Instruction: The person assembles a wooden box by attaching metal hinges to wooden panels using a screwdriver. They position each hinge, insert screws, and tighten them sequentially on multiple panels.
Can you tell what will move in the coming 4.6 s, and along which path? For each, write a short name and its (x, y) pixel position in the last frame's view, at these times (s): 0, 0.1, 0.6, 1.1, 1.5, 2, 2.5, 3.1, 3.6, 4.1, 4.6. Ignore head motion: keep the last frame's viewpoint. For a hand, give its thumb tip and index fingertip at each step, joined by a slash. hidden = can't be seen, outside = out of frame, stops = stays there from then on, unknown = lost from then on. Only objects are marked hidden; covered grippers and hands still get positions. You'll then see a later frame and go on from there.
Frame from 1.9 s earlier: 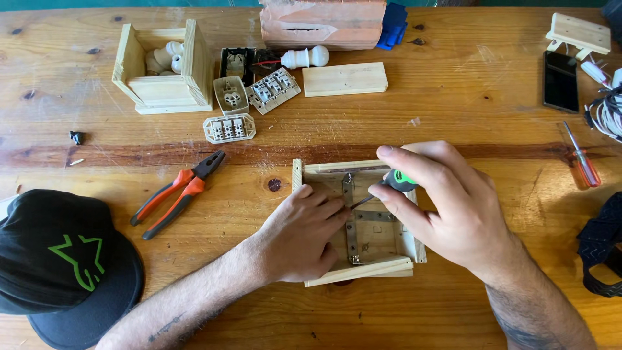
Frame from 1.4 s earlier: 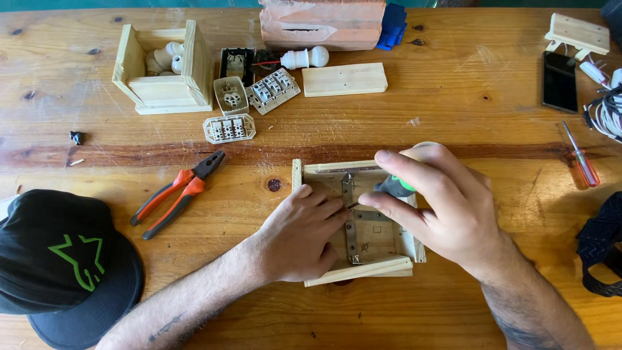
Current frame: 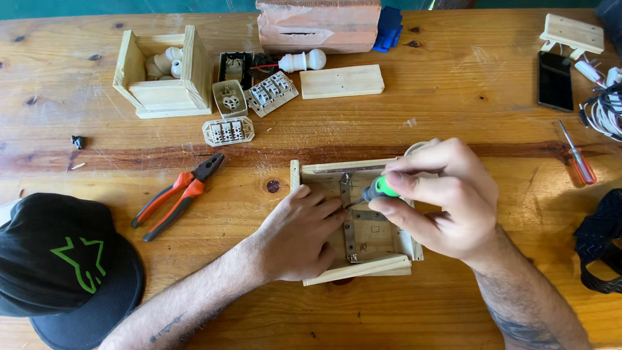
green and gray screwdriver: (375, 191) (372, 185) (377, 174) (361, 181) (364, 180) (370, 180) (368, 175) (370, 173) (371, 172) (368, 171) (364, 172)
right hand: (375, 202)/(394, 180) (396, 186)/(384, 173) (378, 171)/(407, 157) (380, 184)/(380, 180) (371, 185)/(382, 174) (367, 190)/(394, 171) (373, 179)/(392, 165) (388, 171)/(400, 168) (378, 176)/(390, 161) (378, 174)/(387, 162) (367, 173)/(369, 153)

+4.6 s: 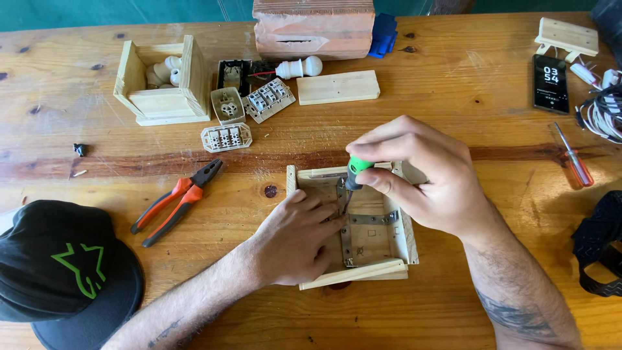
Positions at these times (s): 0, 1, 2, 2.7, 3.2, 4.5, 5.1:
green and gray screwdriver: (355, 176) (359, 169) (365, 169) (374, 171) (474, 263) (457, 259) (464, 163)
wooden box with metal hinges: (351, 227) (350, 226) (351, 226) (350, 224) (349, 224) (350, 207) (329, 154)
left hand: (330, 252)/(344, 222) (330, 252)/(338, 219) (331, 252)/(339, 220) (331, 252)/(338, 220) (315, 208)/(327, 207) (299, 164)/(298, 157) (281, 140)/(271, 138)
right hand: (358, 177)/(359, 157) (361, 172)/(354, 143) (358, 181)/(345, 138) (353, 176)/(370, 144) (411, 237)/(418, 238) (384, 251)/(358, 233) (391, 166)/(372, 161)

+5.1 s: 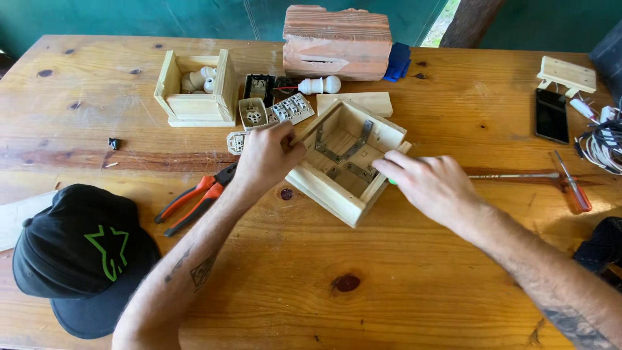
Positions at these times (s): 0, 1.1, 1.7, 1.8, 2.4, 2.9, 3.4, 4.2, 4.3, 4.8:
green and gray screwdriver: (471, 177) (498, 195) (509, 222) (508, 221) (494, 230) (476, 248) (386, 215) (383, 208) (378, 209) (369, 196)
wooden box with metal hinges: (347, 161) (354, 168) (353, 226) (353, 251) (362, 270) (362, 267) (357, 265) stops
left hand: (302, 147)/(293, 144) (349, 226)/(363, 189) (334, 277)/(353, 273) (344, 299)/(351, 301) (390, 341)/(368, 307) (344, 201)/(365, 201) (352, 203)/(363, 200) stops
right hand: (403, 177)/(385, 171) (430, 199)/(427, 191) (468, 205)/(465, 207) (470, 203)/(468, 201) (466, 223)/(479, 204) (471, 270)/(500, 224) (380, 223)/(376, 198) (392, 220)/(377, 172) (380, 221)/(369, 169) (372, 194)/(390, 184)

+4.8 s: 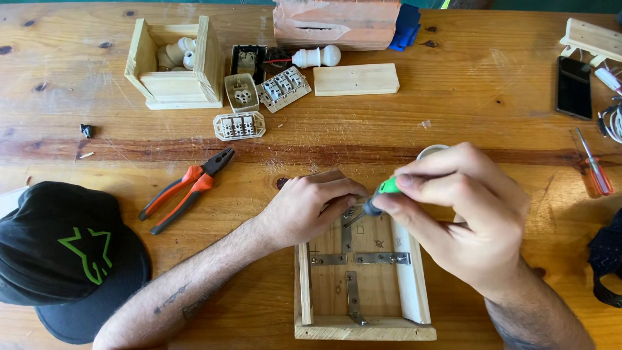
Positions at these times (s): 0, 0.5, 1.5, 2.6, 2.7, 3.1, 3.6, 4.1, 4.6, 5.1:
green and gray screwdriver: (377, 201) (384, 207) (388, 203) (380, 211) (382, 216) (384, 216) (378, 211) (382, 205) (380, 218) (386, 209)
right hand: (380, 198)/(402, 188) (404, 221)/(398, 192) (398, 210)/(415, 199) (401, 217)/(388, 196) (392, 235)/(395, 211) (404, 224)/(380, 201) (400, 217)/(369, 187) (375, 213)/(392, 178) (394, 235)/(381, 205) (402, 217)/(397, 199)

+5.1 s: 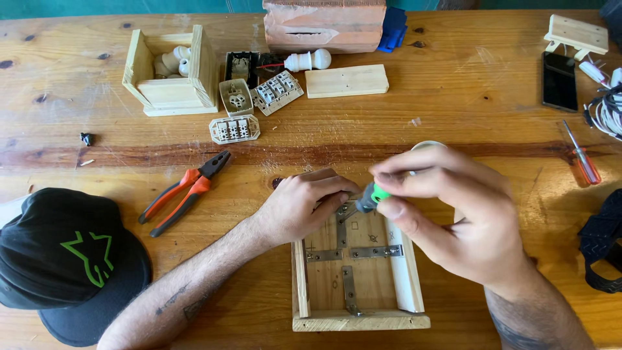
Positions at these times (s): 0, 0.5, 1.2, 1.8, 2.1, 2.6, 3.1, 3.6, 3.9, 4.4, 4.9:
right hand: (385, 204)/(381, 189) (374, 216)/(377, 187) (396, 195)/(370, 182) (385, 204)/(373, 183) (375, 214)/(370, 190) (385, 195)/(377, 175) (383, 210)/(378, 190) (390, 196)/(379, 175) (377, 207)/(368, 185) (400, 199)/(369, 176) (383, 203)/(371, 188)

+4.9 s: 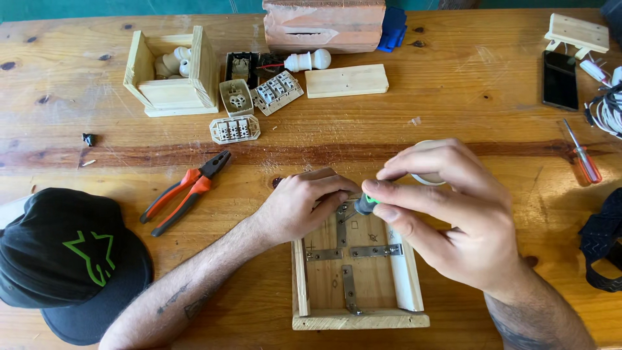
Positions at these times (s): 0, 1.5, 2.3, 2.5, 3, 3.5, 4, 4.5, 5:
green and gray screwdriver: (365, 204) (356, 225) (358, 224) (359, 224) (368, 227) (363, 227) (369, 236) stops
right hand: (380, 201)/(368, 186) (348, 238)/(354, 207) (355, 239)/(358, 209) (355, 239)/(358, 209) (369, 235)/(374, 211) (378, 236)/(369, 224) (384, 240)/(372, 227) (381, 250)/(384, 237) (382, 255)/(393, 240)

